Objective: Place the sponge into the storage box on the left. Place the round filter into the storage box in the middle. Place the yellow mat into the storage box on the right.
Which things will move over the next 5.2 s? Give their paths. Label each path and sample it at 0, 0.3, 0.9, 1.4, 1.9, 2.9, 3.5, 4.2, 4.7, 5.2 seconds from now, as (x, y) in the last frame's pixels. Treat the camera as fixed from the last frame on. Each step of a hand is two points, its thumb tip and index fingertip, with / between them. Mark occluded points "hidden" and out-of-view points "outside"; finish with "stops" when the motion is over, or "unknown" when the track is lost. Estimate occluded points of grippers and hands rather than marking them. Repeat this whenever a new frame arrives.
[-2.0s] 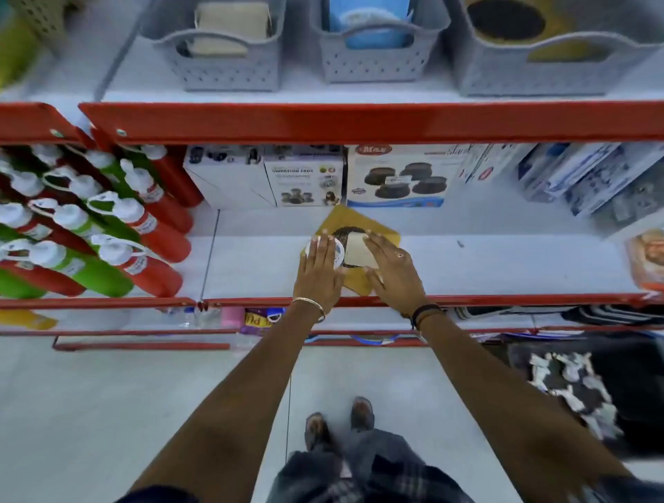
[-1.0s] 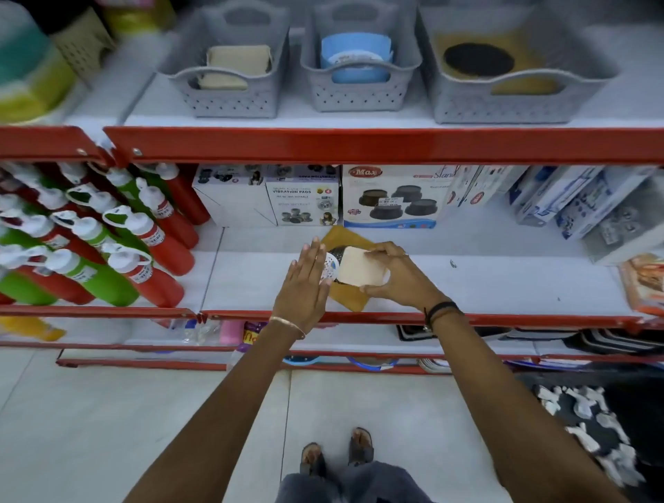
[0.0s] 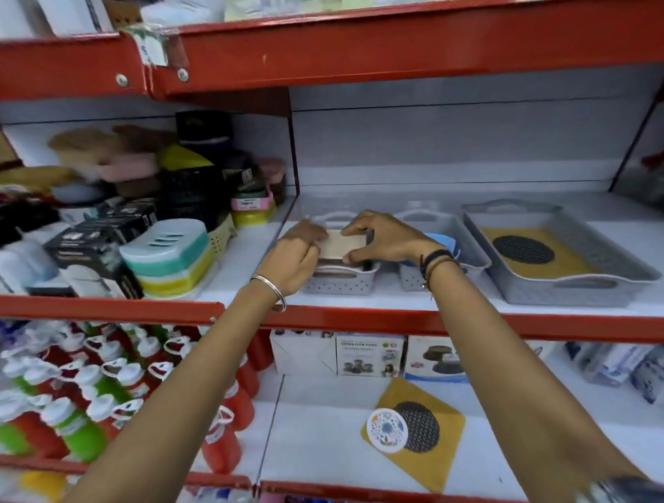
white round filter: (387, 429) (387, 429) (387, 429) (383, 429) (414, 433) (431, 238) (432, 250) stops
left hand: (314, 244)/(325, 238) (313, 251)/(321, 264) (380, 368)/(392, 343) (368, 450)/(364, 410) (379, 443)/(375, 417) (405, 248)/(420, 212) (422, 241)/(431, 236) (384, 448)/(373, 418) (367, 430)/(359, 418) (382, 466)/(366, 457)
right hand: (344, 257)/(342, 232) (344, 265)/(342, 253) (408, 346)/(406, 328) (373, 451)/(387, 412) (411, 457)/(419, 414) (436, 256)/(441, 235) (444, 231)/(445, 221) (455, 467)/(456, 461) (425, 462)/(445, 458) (460, 457)/(459, 438)

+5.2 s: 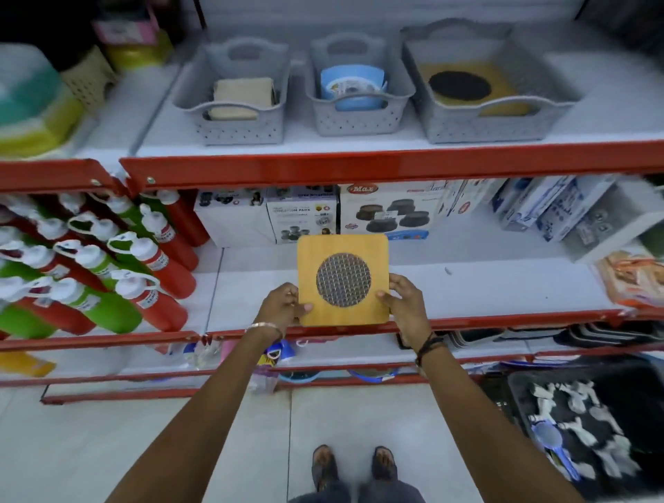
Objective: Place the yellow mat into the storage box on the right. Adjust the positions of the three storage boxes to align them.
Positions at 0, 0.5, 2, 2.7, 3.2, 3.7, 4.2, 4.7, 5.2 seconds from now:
white round filter: (352, 87) (352, 87) (352, 87) (352, 89) (348, 102) stops
yellow mat with black mesh circle: (343, 280) (379, 162) (458, 80) (468, 81) stops
left hand: (312, 308)/(296, 303) (332, 227)/(326, 216) (462, 87)/(458, 80) (349, 101)/(345, 76) (244, 97)/(239, 51) (228, 91)/(225, 62) (208, 44)/(205, 60) (235, 107)/(240, 125) (247, 99)/(244, 113)
right hand: (378, 293)/(380, 280) (458, 161)/(456, 132) (479, 87)/(472, 75) (365, 100)/(357, 50) (277, 68)/(273, 14) (260, 71)/(262, 33) (277, 66)/(269, 33) (337, 110)/(341, 112) (350, 110)/(347, 113)

